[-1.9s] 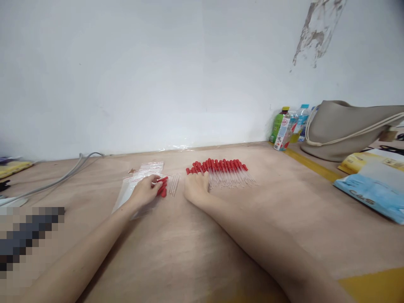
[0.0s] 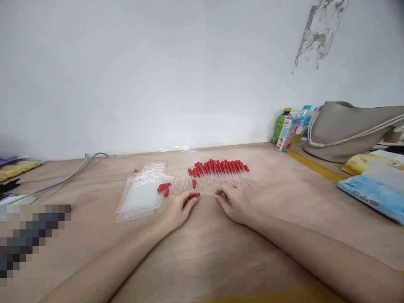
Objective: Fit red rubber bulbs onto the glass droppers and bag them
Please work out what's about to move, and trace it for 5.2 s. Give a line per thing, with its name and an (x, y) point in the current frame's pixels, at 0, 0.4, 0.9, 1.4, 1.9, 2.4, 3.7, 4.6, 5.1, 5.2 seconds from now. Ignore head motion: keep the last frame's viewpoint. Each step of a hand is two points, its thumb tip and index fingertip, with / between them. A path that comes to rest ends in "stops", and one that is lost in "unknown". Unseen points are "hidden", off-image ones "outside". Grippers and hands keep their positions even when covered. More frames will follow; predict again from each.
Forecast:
red rubber bulb: (194, 195) (196, 202) (194, 205) (196, 208) (196, 203) (220, 157) hidden hidden hidden hidden
clear glass dropper tube: (210, 194) (210, 201) (209, 202) (208, 206) (208, 205) (224, 166) hidden hidden hidden hidden
red rubber bulb: (194, 183) (194, 183) (194, 183) (194, 183) (194, 183) (194, 183) (213, 192) (214, 195) stops
clear glass dropper tube: hidden hidden hidden hidden hidden hidden (184, 183) (198, 193) (204, 197) (204, 196)
left hand: (197, 198)/(201, 195) (199, 203)/(201, 205) (201, 205)/(202, 206) (201, 210)/(203, 211) (201, 206)/(203, 199) (198, 204)/(200, 204) (185, 190)/(182, 191) (192, 195)/(190, 198) (196, 200)/(201, 199) (196, 199)/(200, 199)
right hand: (219, 197)/(216, 197) (217, 201)/(213, 202) (216, 201)/(212, 204) (212, 205)/(217, 213) (214, 205)/(217, 212) (223, 164)/(227, 172) (215, 193)/(211, 191) (217, 198)/(211, 197) stops

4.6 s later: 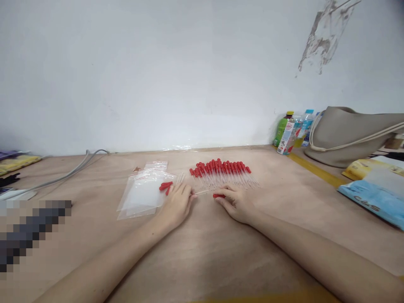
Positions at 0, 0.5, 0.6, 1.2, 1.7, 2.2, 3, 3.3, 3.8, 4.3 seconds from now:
red rubber bulb: (218, 195) (218, 196) (220, 195) (218, 196) (217, 198) (219, 201) (218, 199) (218, 201) (216, 201) (222, 153)
clear glass dropper tube: (200, 193) (206, 197) (206, 196) (206, 198) (206, 199) (207, 202) (207, 200) (207, 202) (206, 202) (220, 170)
left hand: (194, 195)/(192, 197) (198, 200)/(203, 199) (198, 199)/(202, 199) (199, 200)/(202, 200) (199, 201)/(204, 201) (201, 205)/(207, 204) (201, 203)/(205, 201) (202, 205)/(205, 203) (203, 205)/(207, 203) (185, 188)/(185, 180)
right hand: (219, 199)/(213, 197) (220, 200)/(213, 197) (220, 199)/(214, 197) (219, 199)/(213, 198) (218, 201)/(213, 200) (217, 203)/(214, 204) (215, 201)/(212, 199) (215, 205)/(212, 204) (212, 204)/(209, 205) (219, 155)/(219, 154)

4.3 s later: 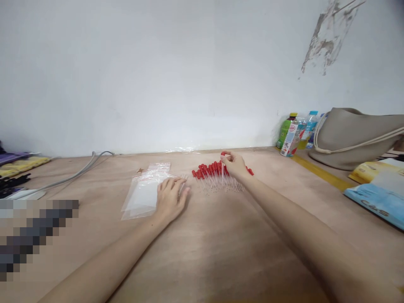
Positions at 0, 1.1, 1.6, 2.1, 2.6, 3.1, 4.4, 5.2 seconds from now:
red rubber bulb: hidden hidden (182, 179) (198, 195) (197, 195) (198, 202) (208, 184) hidden
clear glass dropper tube: hidden (194, 185) (206, 179) (213, 196) (212, 199) (211, 203) (220, 192) hidden
left hand: (188, 189)/(188, 181) (181, 187)/(185, 185) (180, 183)/(184, 177) (197, 199)/(202, 196) (200, 198)/(203, 196) (202, 202)/(204, 204) (192, 194)/(192, 188) (181, 190)/(184, 188)
right hand: (221, 157)/(221, 155) (195, 186)/(201, 189) (209, 185)/(209, 187) (222, 200)/(216, 198) (219, 204)/(215, 202) (219, 204)/(214, 206) (223, 193)/(221, 198) (216, 181)/(219, 186)

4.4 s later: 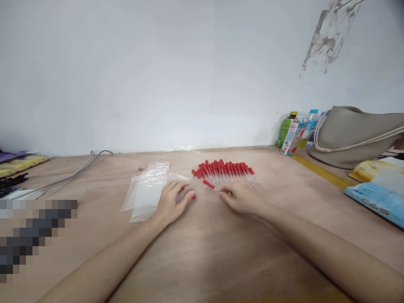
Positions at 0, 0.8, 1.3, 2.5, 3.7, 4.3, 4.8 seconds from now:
red rubber bulb: (194, 197) (194, 197) (191, 192) (226, 191) (220, 204) (221, 208) (222, 203)
left hand: (192, 194)/(192, 188) (181, 189)/(184, 188) (179, 189)/(184, 185) unknown
right hand: (223, 192)/(222, 198) (216, 181)/(219, 185) (190, 191)/(196, 195) (225, 192)/(228, 195) (219, 206)/(216, 207) (219, 211)/(218, 212) (218, 207)/(217, 205)

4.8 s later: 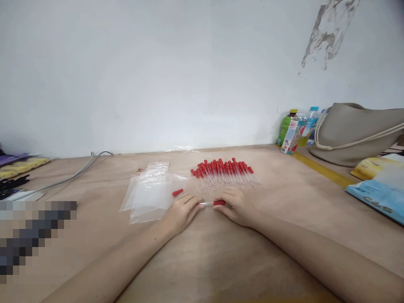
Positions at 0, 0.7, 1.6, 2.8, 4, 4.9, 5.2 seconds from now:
red rubber bulb: (177, 192) (177, 192) (181, 191) (200, 203) (199, 213) (197, 174) hidden
clear glass dropper tube: hidden hidden hidden (213, 205) (212, 211) (204, 182) hidden
clear zip bag: (154, 198) (154, 198) (154, 198) (154, 198) (154, 198) (156, 195) (161, 193)
left hand: (201, 206)/(205, 203) (202, 206)/(205, 204) (182, 190)/(183, 192) (204, 207)/(206, 207) (207, 214)/(208, 215) (171, 185)/(164, 180) (170, 188)/(155, 183)
right hand: (216, 206)/(216, 205) (212, 201)/(208, 198) (203, 169)/(206, 172) (220, 208)/(216, 207) (216, 209)/(218, 215) (205, 183)/(208, 188) (196, 179)/(201, 182)

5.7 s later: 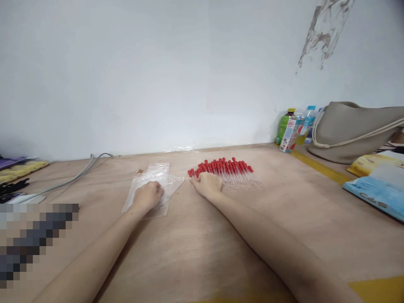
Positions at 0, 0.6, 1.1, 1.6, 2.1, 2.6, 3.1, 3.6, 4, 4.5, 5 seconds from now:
clear zip bag: (162, 190) (214, 226) (211, 223) (215, 219) (214, 212) stops
glass dropper with red bulb: hidden hidden hidden hidden hidden hidden hidden (239, 161) (247, 164) (231, 198) (219, 209)
left hand: (162, 188)/(160, 191) (205, 213)/(209, 199) (209, 217)/(215, 209) (209, 229)/(214, 207) (203, 211)/(211, 204) (207, 220)/(217, 209) (208, 222)/(216, 208) (207, 224)/(216, 210) (207, 224)/(213, 204) (207, 223)/(212, 201) (211, 223)/(216, 202)
right hand: (191, 179)/(200, 184) (237, 206)/(233, 203) (236, 218)/(227, 212) (240, 258)/(216, 227) (245, 250)/(221, 221) (246, 250)/(224, 227) (238, 209)/(235, 208) (232, 158)/(235, 159) (247, 150)/(246, 155) (239, 194)/(240, 194) (230, 208)/(226, 203)

